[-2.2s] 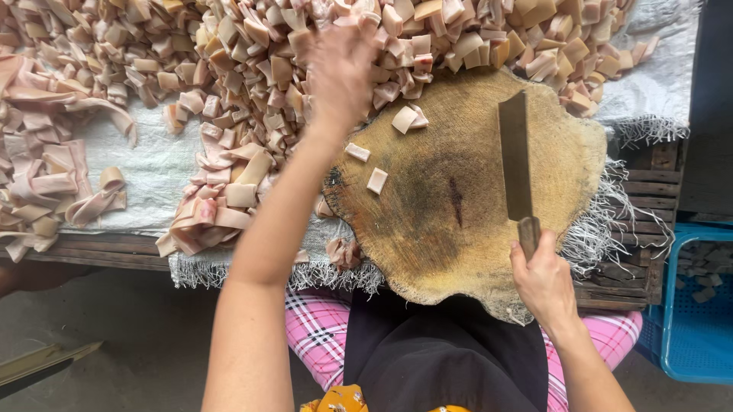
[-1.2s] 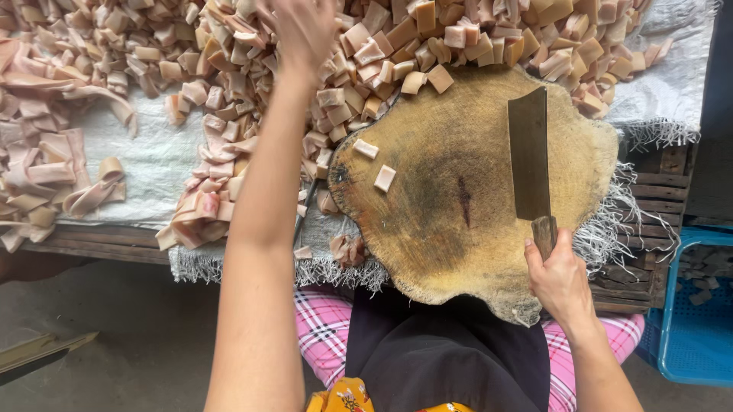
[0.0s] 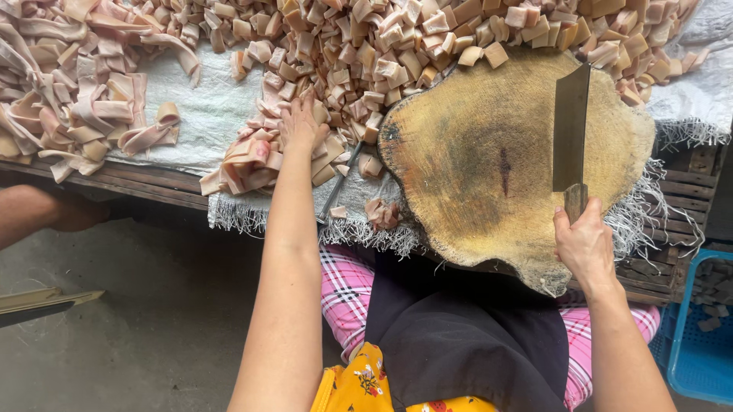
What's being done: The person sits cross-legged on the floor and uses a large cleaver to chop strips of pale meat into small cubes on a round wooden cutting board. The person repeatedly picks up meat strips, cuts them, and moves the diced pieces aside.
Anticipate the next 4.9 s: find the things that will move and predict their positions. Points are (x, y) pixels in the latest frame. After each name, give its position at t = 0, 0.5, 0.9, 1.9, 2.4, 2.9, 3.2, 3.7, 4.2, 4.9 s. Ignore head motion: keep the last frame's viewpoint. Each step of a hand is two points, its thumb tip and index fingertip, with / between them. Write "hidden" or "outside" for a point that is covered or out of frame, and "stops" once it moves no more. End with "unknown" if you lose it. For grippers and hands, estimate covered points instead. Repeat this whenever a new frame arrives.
large cleaver: (570, 142) (573, 140) (543, 207) (547, 206) (545, 193) (517, 189) (482, 201) (479, 205) (486, 182) (464, 203)
narrow pale meat strip: hidden (309, 121) (312, 131) (392, 193) (464, 221) (453, 225) (456, 226) (459, 226) (463, 224) (451, 226)
left hand: (326, 133)/(310, 98) (320, 158)/(312, 149) (327, 150)/(306, 134) (399, 191)/(389, 173) (428, 228)/(422, 220) (426, 229)/(420, 220) (435, 231)/(429, 222) (444, 229)/(438, 221) (445, 227)/(441, 223) (449, 227)/(444, 217)
right hand: (557, 208)/(579, 206) (561, 209)/(578, 208) (548, 273)/(565, 273) (541, 272)/(559, 274) (549, 275)/(565, 268) (533, 264)/(547, 260) (497, 266)/(516, 259) (493, 269)/(510, 262) (489, 270)/(511, 263) (486, 273)/(500, 270)

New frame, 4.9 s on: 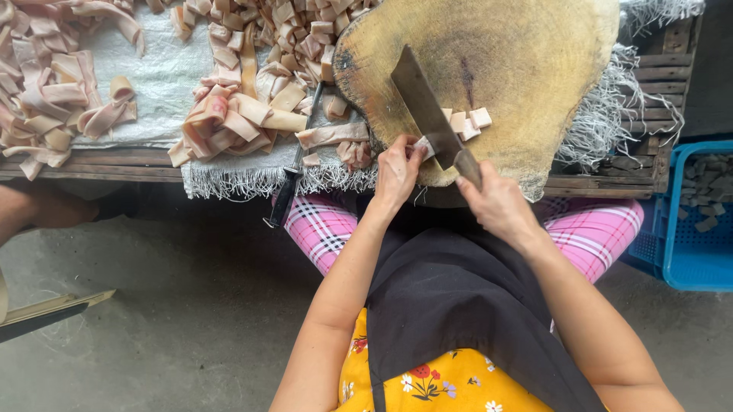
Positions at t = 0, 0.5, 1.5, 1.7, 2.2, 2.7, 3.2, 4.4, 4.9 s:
large cleaver: (429, 114) (413, 125) (497, 105) (496, 103) (497, 104) (497, 103) (467, 102) (454, 87) (446, 92)
long wrinkled meat strip: (332, 135) (333, 134) (441, 135) (436, 135) (440, 136) (441, 136) (434, 141) (428, 139) (427, 141)
small heap of diced meat: (467, 122) (467, 122) (538, 95) (534, 102) stops
left hand: (421, 147)/(416, 139) (309, 139)/(294, 123) (386, 128)/(399, 125) (381, 127)/(389, 124) (398, 131)/(390, 133) (407, 139)/(395, 131) (404, 148)/(399, 141) (411, 141)/(408, 131) (416, 141)/(411, 135)
right hand: (461, 180)/(476, 177) (449, 193)/(459, 186) (505, 169)/(524, 172) (505, 170)/(525, 169) (504, 172)/(526, 164) (507, 170)/(522, 168) (488, 171)/(509, 163) (482, 164)/(500, 151) (476, 169)/(490, 155)

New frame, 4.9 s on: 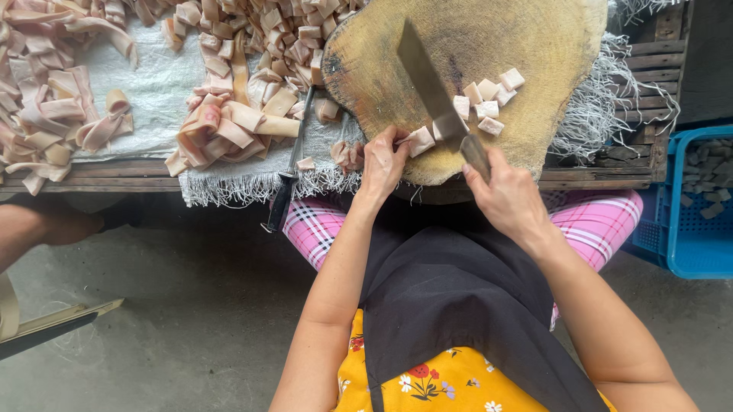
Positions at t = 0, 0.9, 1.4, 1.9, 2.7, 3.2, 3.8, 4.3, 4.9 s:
large cleaver: (435, 92) (412, 136) (494, 112) (491, 108) (475, 87) (453, 102) (455, 75) (435, 89) (434, 83)
wide pale meat strip: (261, 121) (261, 121) (229, 121) (420, 125) (426, 147) (418, 149) (420, 143) (418, 144) (408, 145)
small heap of diced meat: (487, 100) (487, 100) (494, 85) (501, 98) stops
left hand: (409, 141)/(404, 135) (314, 147)/(309, 135) (259, 116)/(258, 112) (394, 130)/(395, 110) (397, 152)/(393, 148) (397, 151)/(393, 147) (406, 147)/(402, 140) (404, 144)/(404, 134) (391, 146)/(386, 136)
right hand: (467, 166)/(482, 152) (455, 207)/(466, 187) (507, 177)/(526, 182) (504, 175)/(523, 172) (500, 159)/(514, 153) (482, 167)/(498, 160) (484, 163)/(501, 157) (472, 172)/(487, 162) (463, 173)/(476, 158)

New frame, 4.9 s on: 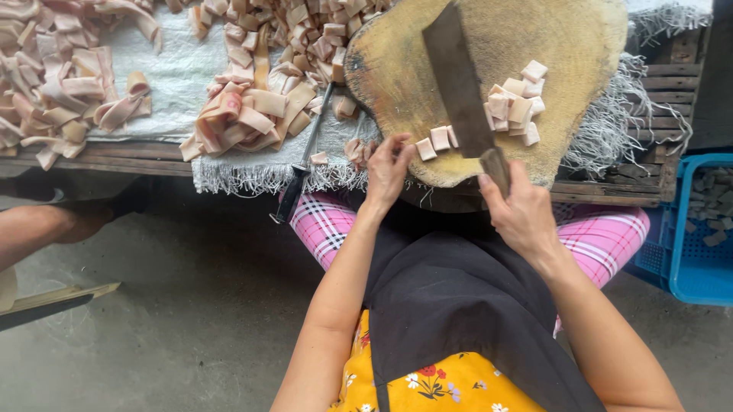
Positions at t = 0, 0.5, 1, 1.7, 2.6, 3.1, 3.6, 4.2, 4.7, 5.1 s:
large cleaver: (462, 89) (466, 131) (508, 114) (494, 67) (461, 90) (484, 61) (499, 64) (463, 69) (434, 90) (445, 140)
tapered pale meat strip: hidden hidden (240, 92) (439, 145) (434, 147) (436, 146) (436, 148) (433, 149) (410, 153) hidden
small heap of diced meat: (515, 105) (502, 110) (533, 104) (539, 103) (539, 103) (539, 103) (539, 103) (539, 103) (539, 103) (490, 102)
left hand: (410, 149)/(405, 139) (263, 139)/(253, 112) (253, 81)/(251, 92) (402, 159)/(400, 153) (404, 159)/(399, 154) (411, 156)/(408, 150) (417, 153)/(414, 148) (414, 149)/(414, 141) (390, 158)/(386, 143) (236, 146)/(199, 135)
right hand: (483, 179)/(496, 166) (494, 194)/(512, 189) (514, 177)/(535, 185) (518, 170)/(537, 158) (479, 171)/(498, 161) (491, 165)/(507, 152) (499, 165)/(516, 158) (479, 178)/(495, 160) (461, 182)/(477, 171) (477, 196)/(493, 184)

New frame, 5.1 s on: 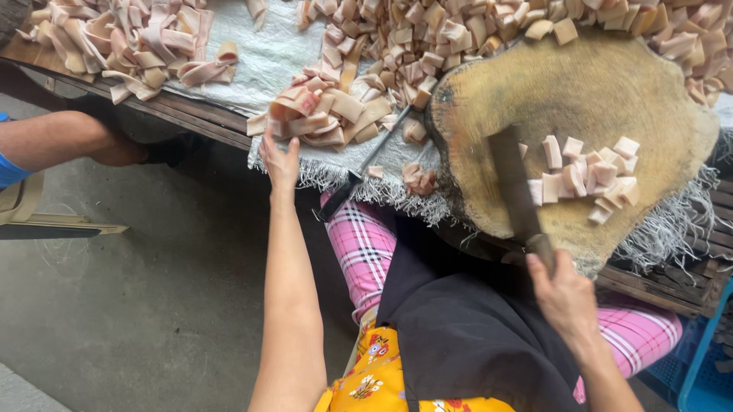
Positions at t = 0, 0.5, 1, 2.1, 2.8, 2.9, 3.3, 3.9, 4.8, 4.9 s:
large cleaver: (515, 192) (569, 179) (567, 180) (569, 169) (566, 134) (588, 135) (534, 142) (545, 129) (491, 195) (513, 189)
short pink meat strip: hidden (340, 101) (361, 115) (489, 191) (488, 193) (486, 193) (485, 189) (484, 187) hidden hidden
small heap of diced meat: (590, 175) (600, 170) (609, 177) (609, 177) (609, 177) (609, 177) (609, 177) (609, 177) (609, 177) (596, 176)
left hand: (300, 141)/(270, 121) (358, 118)/(327, 88) (354, 123)/(346, 108) (462, 191)/(451, 188) (463, 191)/(457, 189) (467, 191)/(460, 189) (470, 187)/(468, 185) (474, 182)/(474, 175) (359, 148)/(354, 131) (366, 144)/(355, 128)
right hand: (536, 255)/(552, 247) (557, 242)/(577, 252) (559, 244)/(578, 254) (568, 247)/(584, 238) (565, 236)/(582, 226) (561, 235)/(581, 228) (544, 230)/(560, 223) (543, 236)/(560, 224) (520, 261)/(533, 247) (537, 257)/(552, 245)

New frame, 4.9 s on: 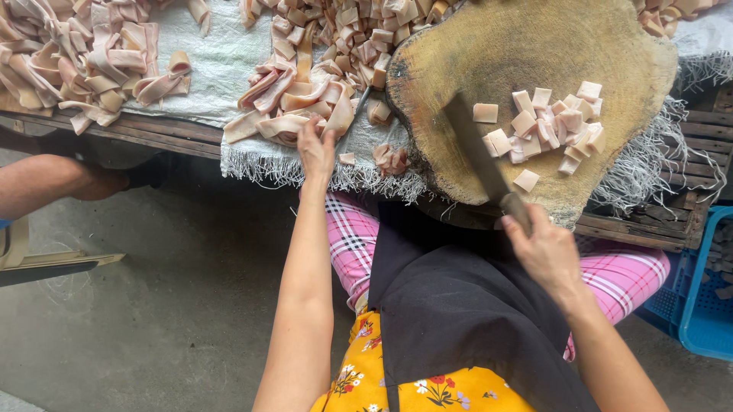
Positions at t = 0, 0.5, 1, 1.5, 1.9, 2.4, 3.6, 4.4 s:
large cleaver: (478, 154) (538, 133) (542, 133) (542, 135) (544, 134) (544, 134) (519, 99) (558, 85)
long flat meat strip: (339, 118) (366, 94) (495, 83) (455, 97) (463, 91) (478, 86) (442, 160) (445, 154)
curved tan meat strip: hidden hidden (347, 113) (338, 112) (341, 119) (346, 136) stops
small heap of diced meat: (552, 128) (585, 120) (619, 120) stops
left hand: (331, 132)/(318, 118) (363, 93)/(366, 82) (484, 99)/(494, 78) (390, 137)/(393, 119) (401, 125)/(393, 128) (449, 106)/(415, 96) (401, 165)/(400, 158) (409, 159)/(407, 153)
right hand: (510, 218)/(524, 204) (543, 199)/(561, 204) (545, 198)/(562, 199) (545, 200)/(561, 201) (545, 200)/(562, 202) (545, 200)/(563, 199) (531, 180)/(547, 172) (551, 177)/(579, 159)

